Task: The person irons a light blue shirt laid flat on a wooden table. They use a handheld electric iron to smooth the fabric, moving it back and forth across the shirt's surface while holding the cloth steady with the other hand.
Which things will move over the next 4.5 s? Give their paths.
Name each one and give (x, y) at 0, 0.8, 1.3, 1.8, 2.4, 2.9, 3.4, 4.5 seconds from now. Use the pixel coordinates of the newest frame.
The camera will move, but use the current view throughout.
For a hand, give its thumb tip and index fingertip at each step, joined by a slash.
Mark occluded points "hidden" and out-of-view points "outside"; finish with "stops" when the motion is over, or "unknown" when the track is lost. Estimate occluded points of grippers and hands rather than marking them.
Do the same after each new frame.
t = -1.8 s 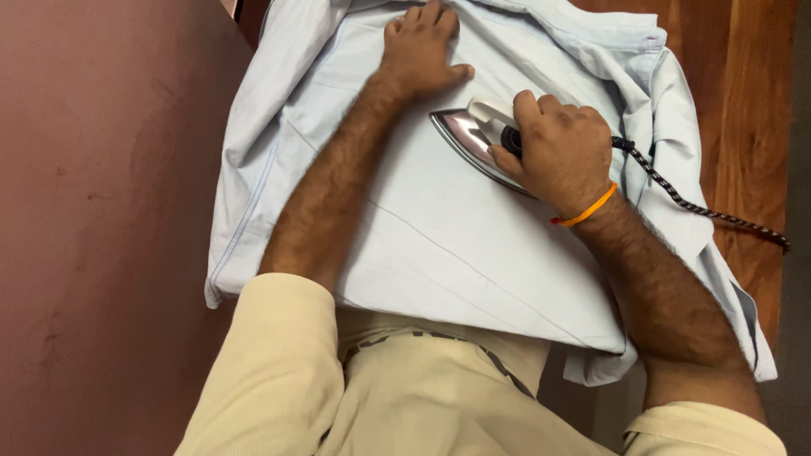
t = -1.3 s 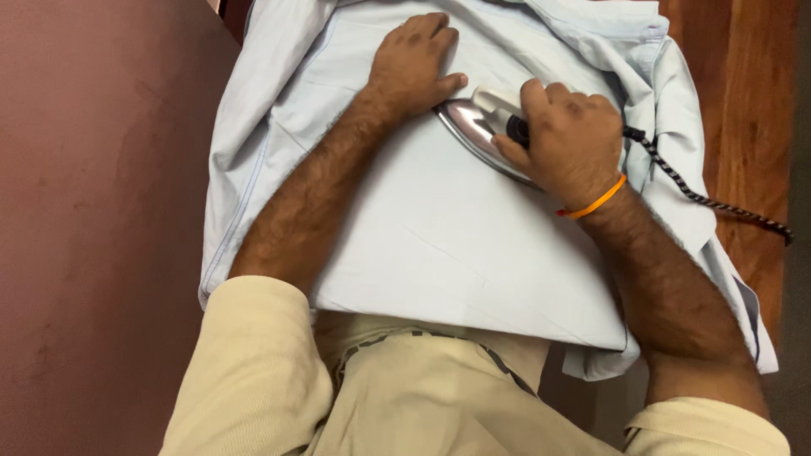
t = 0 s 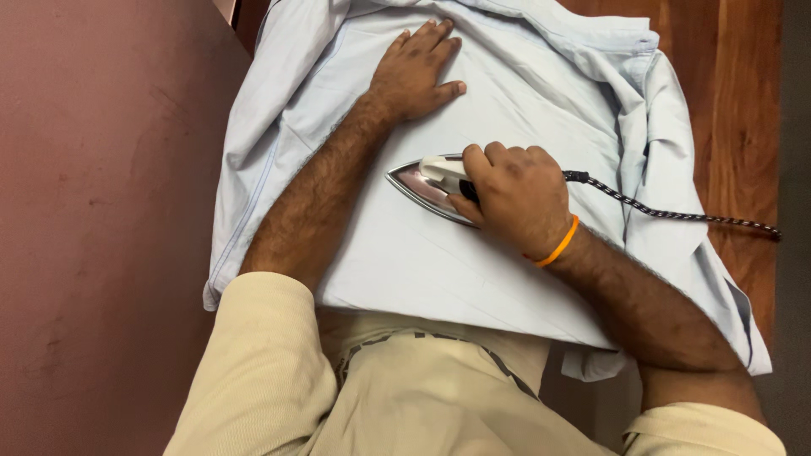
electric iron: (461, 189) (524, 125) (517, 132) (434, 241) (513, 134) (434, 256) (526, 127) (508, 141)
left hand: (463, 87)/(455, 37) (462, 73)/(457, 33) stops
right hand: (452, 198)/(479, 172) (513, 123)/(552, 98) (501, 137)/(536, 109) (430, 258)/(442, 223) (501, 136)/(539, 114) (428, 276)/(443, 241) (512, 121)/(551, 98) (494, 143)/(529, 113)

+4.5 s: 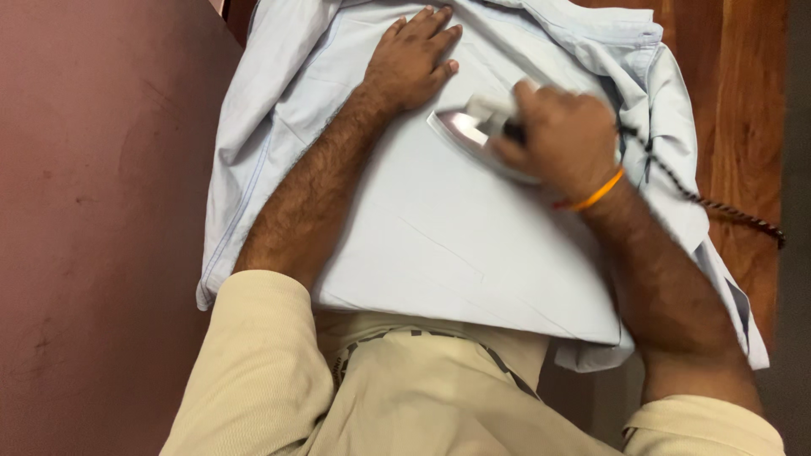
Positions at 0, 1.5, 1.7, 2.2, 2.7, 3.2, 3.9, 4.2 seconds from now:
electric iron: (504, 137) (451, 198) (455, 189) (497, 137) (462, 182) (455, 180) (459, 199) (435, 262)
left hand: (457, 63)/(456, 25) (462, 42)/(453, 29) (461, 53)/(454, 35) (456, 74)/(445, 36) (453, 70)/(451, 24) (452, 71)/(451, 26) (453, 63)/(450, 20) (452, 60)/(450, 20)
right hand: (490, 138)/(526, 108) (438, 206)/(449, 165) (442, 197)/(454, 156) (480, 145)/(510, 81) (451, 191)/(468, 143) (445, 193)/(453, 140) (457, 209)/(483, 191) (426, 280)/(447, 253)

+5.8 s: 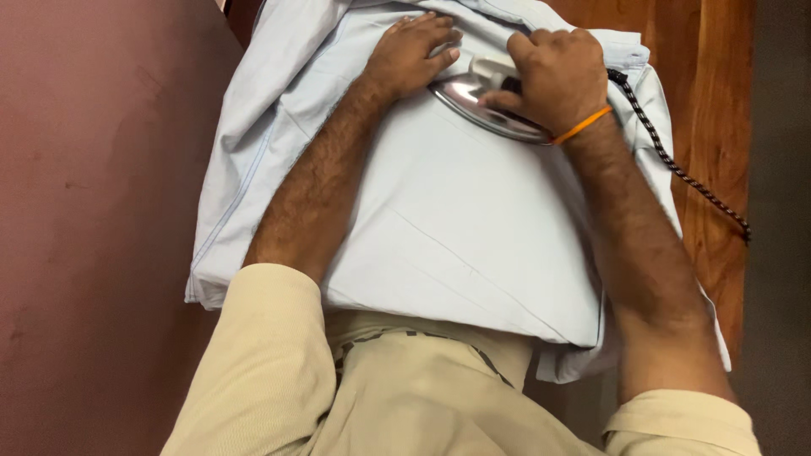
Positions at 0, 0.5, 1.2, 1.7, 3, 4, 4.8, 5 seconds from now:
electric iron: (504, 99) (476, 218) (491, 107) (468, 177) (468, 174) (455, 248) (479, 157) (469, 210)
left hand: (454, 55)/(455, 37) (452, 62)/(455, 42) (449, 60)/(456, 35) (451, 67)/(457, 42) (449, 63)/(454, 36) (449, 74)/(450, 42) (461, 70)/(452, 48) (461, 74)/(452, 46)
right hand: (476, 106)/(524, 66) (447, 223)/(503, 209) (454, 90)/(513, 78) (435, 172)/(491, 158) (434, 171)/(489, 157) (426, 256)/(471, 230) (446, 151)/(500, 139) (439, 205)/(493, 197)

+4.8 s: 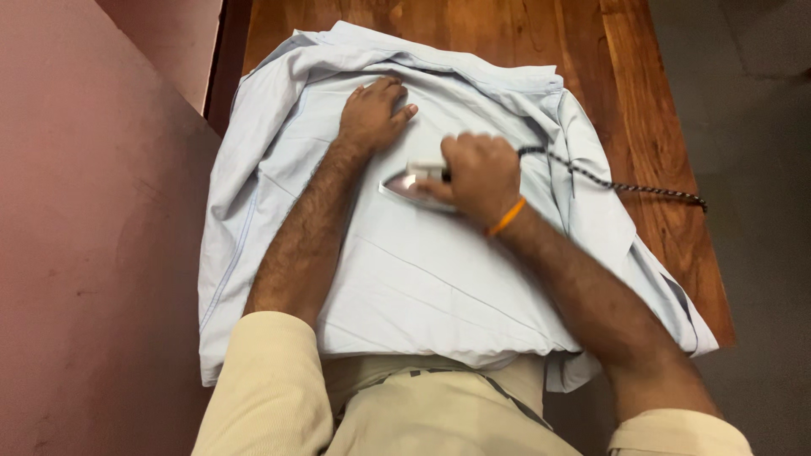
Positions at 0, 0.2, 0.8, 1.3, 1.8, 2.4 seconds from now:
electric iron: (440, 184) (438, 232) (445, 146) (443, 210) (448, 196) (452, 153)
right hand: (410, 183)/(455, 165) (411, 231)/(458, 216) (413, 133)/(458, 121) (436, 209)/(452, 188) (446, 208)/(443, 169) (451, 152)/(457, 120)

